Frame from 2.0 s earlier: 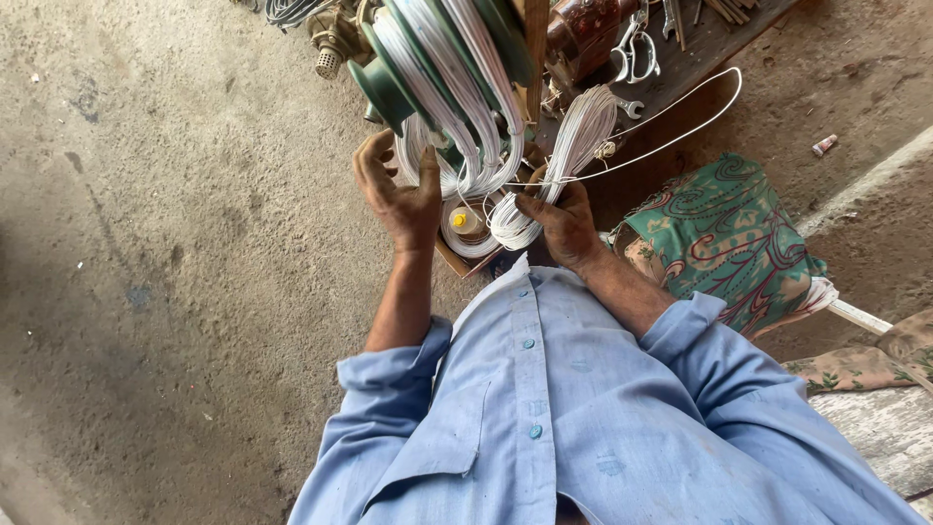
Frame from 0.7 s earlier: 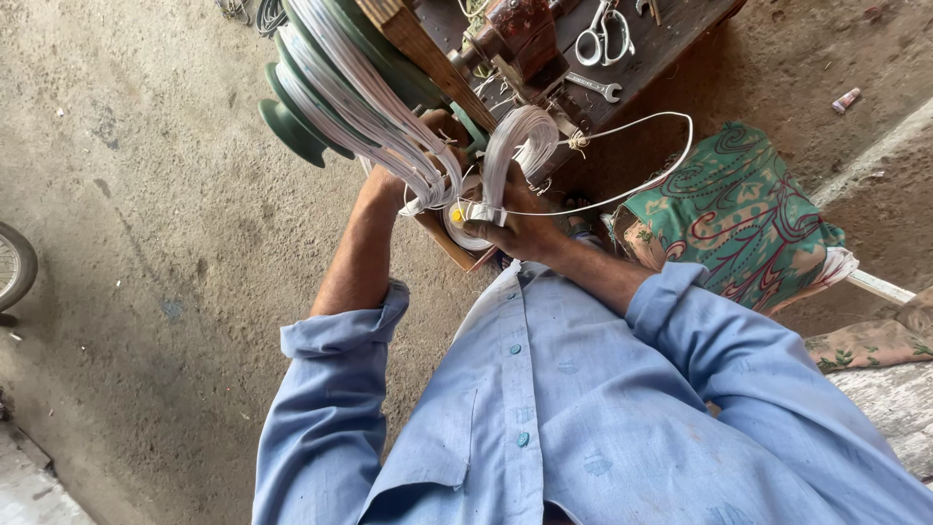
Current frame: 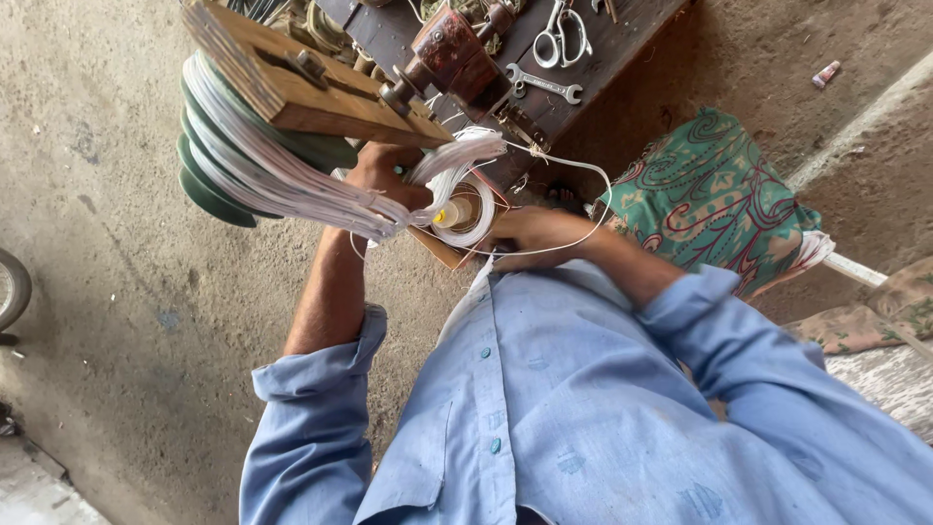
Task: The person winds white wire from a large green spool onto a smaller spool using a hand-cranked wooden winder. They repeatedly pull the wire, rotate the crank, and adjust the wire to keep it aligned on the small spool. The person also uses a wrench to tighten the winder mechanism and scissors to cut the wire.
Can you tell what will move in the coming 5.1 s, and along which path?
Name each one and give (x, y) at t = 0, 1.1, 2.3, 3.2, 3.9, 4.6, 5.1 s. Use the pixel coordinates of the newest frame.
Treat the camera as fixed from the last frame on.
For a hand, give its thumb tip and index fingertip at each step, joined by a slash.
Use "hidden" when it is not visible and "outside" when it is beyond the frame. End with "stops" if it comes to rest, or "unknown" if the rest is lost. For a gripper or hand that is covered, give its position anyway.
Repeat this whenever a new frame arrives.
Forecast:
wooden winder arm with green spool of white wire: (292, 124) (283, 170) (296, 137) (304, 121) (322, 92) (307, 111) (289, 135)
coiled bundle of white wire: (455, 157) (452, 194) (452, 179) (460, 176) (454, 183) stops
left hand: (424, 199)/(428, 168) (400, 226)/(406, 189) (408, 219)/(416, 180) (419, 206)/(423, 172) (424, 213)/(435, 170) (420, 211)/(428, 175) (418, 223)/(424, 191)
right hand: (500, 273)/(490, 248) (503, 82)/(511, 89) (529, 78)/(526, 84) (547, 87)/(547, 72) (463, 108)/(460, 106) (432, 109)/(431, 113) (580, 84)/(578, 86)

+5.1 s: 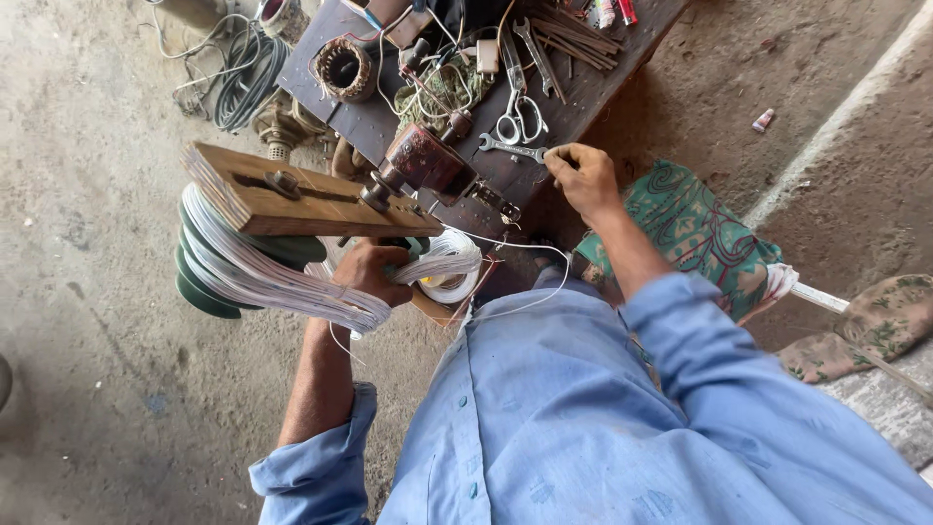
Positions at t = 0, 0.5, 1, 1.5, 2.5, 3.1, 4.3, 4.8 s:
wooden winder arm with green spool of white wire: (284, 226) (287, 248) (287, 235) (272, 237) (285, 227) (294, 211) (282, 222) (280, 223)
right hand: (543, 160)/(542, 161) (516, 161)/(520, 147) (508, 182)/(511, 159) (500, 181)/(506, 159) (517, 167)/(522, 169) (433, 222)/(427, 210) (413, 195)/(406, 189) (411, 193)/(407, 188)

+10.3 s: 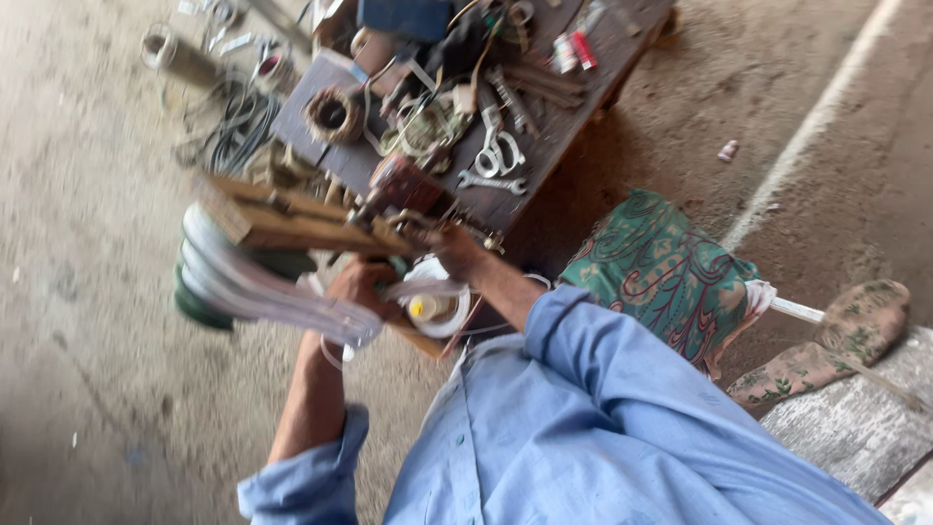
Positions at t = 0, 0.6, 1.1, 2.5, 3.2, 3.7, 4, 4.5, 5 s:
wooden winder arm with green spool of white wire: (280, 251) (283, 241) (287, 245) (285, 246) (299, 238) (314, 235) (334, 221) (329, 222) (298, 247)
coiled bundle of white wire: (426, 286) (428, 286) (428, 288) (426, 283) (430, 286) (434, 283) (443, 280) (445, 279) (432, 282)
left hand: (396, 308)/(396, 283) (407, 316)/(405, 280) (407, 307)/(407, 281) (400, 312)/(400, 285) (410, 318)/(408, 278) (416, 299)/(414, 270) (422, 280)/(418, 259) (420, 271)/(413, 257) (408, 306)/(406, 273)
right hand: (409, 236)/(403, 231) (409, 232)/(397, 232) (408, 232)/(402, 228) (404, 227)/(398, 231) (409, 228)/(401, 226) (413, 218)/(406, 216) (411, 216)/(406, 210) (407, 219)/(402, 203) (406, 234)/(399, 208)

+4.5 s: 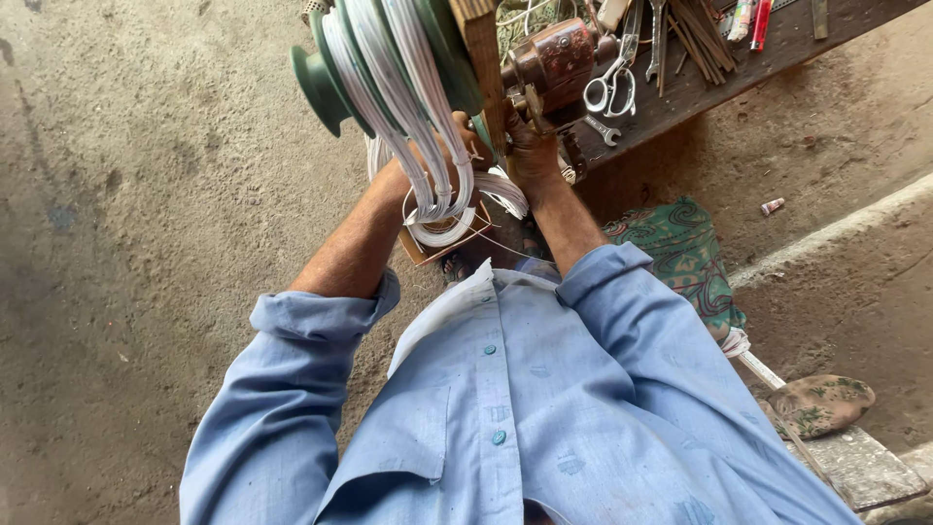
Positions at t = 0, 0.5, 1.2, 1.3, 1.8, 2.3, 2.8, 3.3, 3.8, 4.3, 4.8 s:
wooden winder arm with green spool of white wire: (415, 66) (378, 74) (338, 82) (338, 79) (365, 75) (391, 61) (388, 55) (396, 54) (381, 52) (396, 69) (385, 66)
small silver open-ended wrench: (599, 127) (599, 127) (578, 122) (583, 128) (626, 153) (517, 155) (520, 104) (535, 140) (513, 104) (528, 146) (513, 154)
left hand: (479, 169)/(479, 152) (460, 198)/(472, 163) (437, 218)/(460, 181) (440, 218)/(461, 179) (449, 218)/(473, 185) (453, 214)/(478, 181) (454, 201)/(478, 169) (456, 206)/(477, 173) (450, 199)/(471, 169) (455, 202)/(473, 171) (449, 208)/(466, 178)
right hand: (500, 107)/(500, 87) (493, 123)/(496, 91) (582, 138)/(601, 131) (584, 146)/(605, 141) (637, 175)/(636, 181) (524, 176)/(532, 170) (509, 131)/(517, 117) (545, 187)/(552, 175) (504, 137)/(511, 126) (539, 177)/(545, 162) (529, 191)/(533, 165)

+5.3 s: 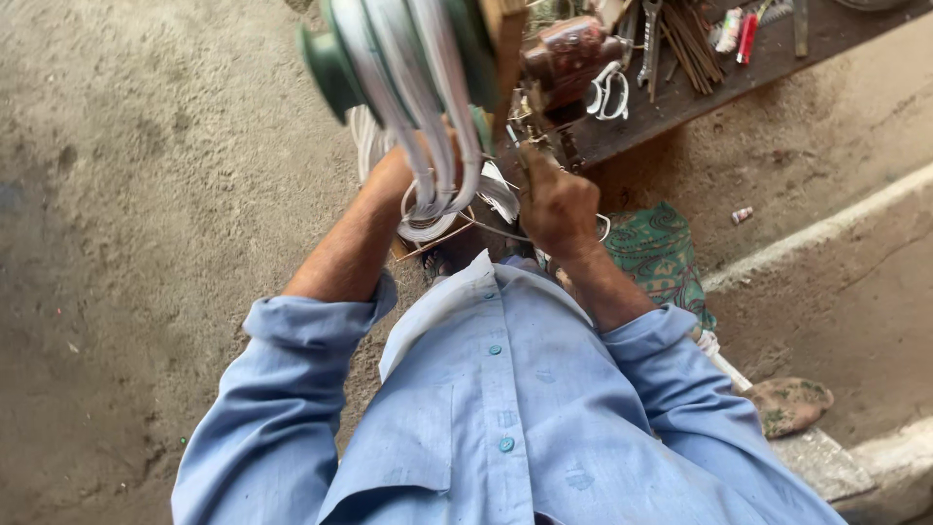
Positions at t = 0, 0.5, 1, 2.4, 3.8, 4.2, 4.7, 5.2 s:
wooden winder arm with green spool of white wire: (420, 61) (414, 54) (396, 50) (358, 57) (406, 11) (448, 70) (435, 92) (435, 92)
coiled bundle of white wire: (496, 190) (491, 184) (488, 185) (479, 187) (473, 180) (485, 205) (491, 226) (498, 229)
small silver open-ended wrench: (515, 141) (519, 118) (508, 138) (627, 164) hidden hidden hidden hidden
left hand: (460, 189)/(476, 160) (452, 188)/(467, 159) (448, 194)/(462, 166) (443, 196)/(452, 176) (463, 192)/(466, 164) (485, 166)/(487, 145) (447, 264)/(430, 222) (462, 239)/(420, 200)
right hand: (522, 172)/(525, 147) (526, 154)/(531, 139) (519, 179)/(526, 145) (645, 197)/(641, 178) (472, 198)/(496, 163) (495, 185)/(504, 173) (502, 195)/(510, 176) (504, 202)/(514, 171)

